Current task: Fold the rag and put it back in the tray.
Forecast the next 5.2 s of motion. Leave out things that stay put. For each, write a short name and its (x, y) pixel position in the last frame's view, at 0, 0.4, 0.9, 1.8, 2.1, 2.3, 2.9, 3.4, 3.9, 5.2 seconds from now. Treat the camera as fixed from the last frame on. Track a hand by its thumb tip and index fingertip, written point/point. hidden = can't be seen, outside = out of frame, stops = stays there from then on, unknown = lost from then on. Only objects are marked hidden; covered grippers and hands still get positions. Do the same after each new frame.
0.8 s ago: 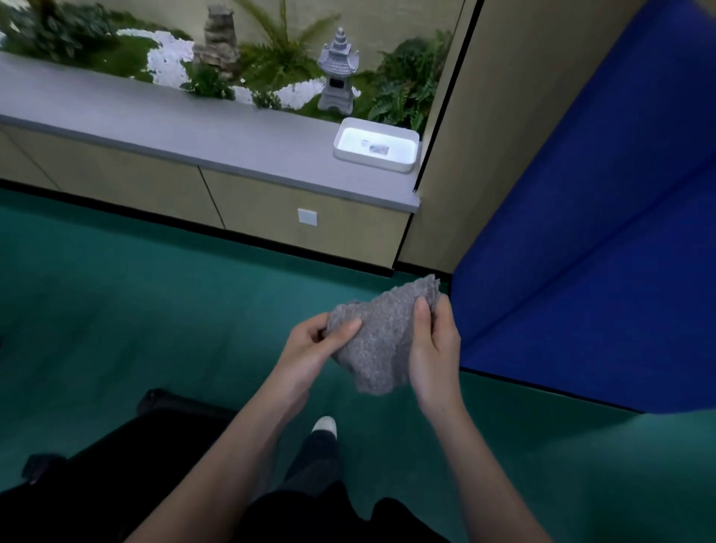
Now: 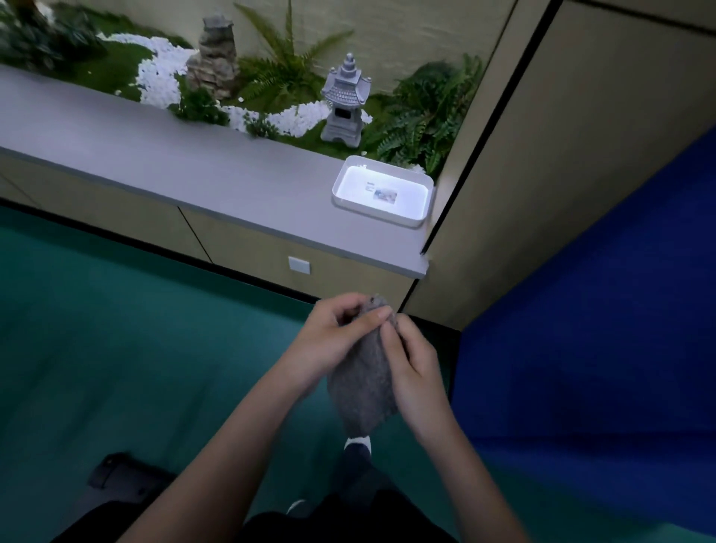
gray cloth rag: (364, 367) (405, 236) (364, 191) (341, 144) (365, 129) (381, 112) (375, 96) (373, 24) (364, 32) (373, 60)
left hand: (385, 310)/(384, 322) (360, 252)/(367, 261) (348, 189)/(363, 198) (330, 131)/(332, 139) (353, 125)/(347, 114) (382, 113)/(379, 103) (352, 54)/(364, 56) outside outside/(360, 6) (360, 51)/(363, 33)
right hand: (377, 322)/(362, 328) (410, 219)/(412, 235) (384, 163)/(383, 173) (363, 130)/(357, 129) (376, 122)/(376, 118) (392, 112)/(394, 111) (391, 123)/(403, 120) (378, 33)/(380, 46) (380, 14)/(371, 18) (385, 61)/(404, 36)

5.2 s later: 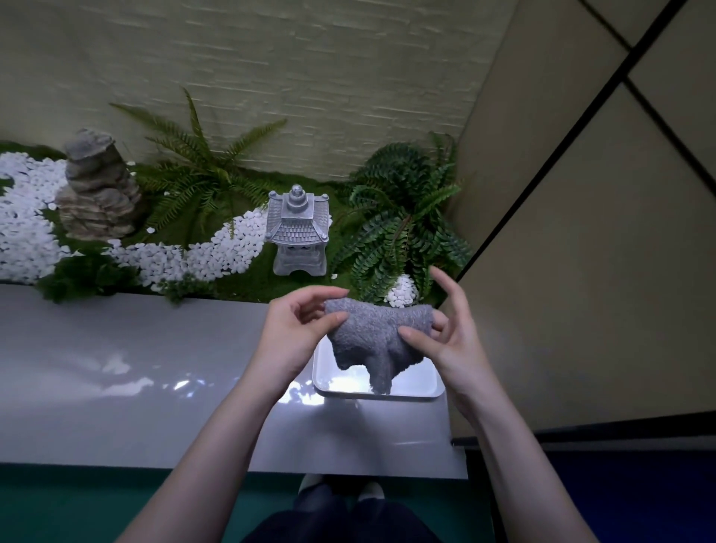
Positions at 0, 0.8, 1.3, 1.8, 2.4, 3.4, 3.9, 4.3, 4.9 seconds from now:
gray cloth rag: (377, 336) (380, 317) (382, 344) (393, 346) (391, 339) (384, 366) (388, 367) (362, 372) (377, 357)
left hand: (348, 317)/(349, 291) (349, 309)/(343, 304) (354, 314)/(373, 304) (355, 339)/(372, 319) (343, 305)/(376, 283) (365, 331)/(387, 312) (358, 320)/(363, 348) (336, 319)/(331, 339) (358, 324)/(348, 336)
right hand: (398, 329)/(421, 274) (418, 310)/(423, 291) (414, 302)/(420, 289) (417, 309)/(425, 294) (407, 350)/(418, 307) (404, 347)/(393, 323) (408, 330)/(397, 324) (389, 362)/(390, 368) (405, 345)/(407, 346)

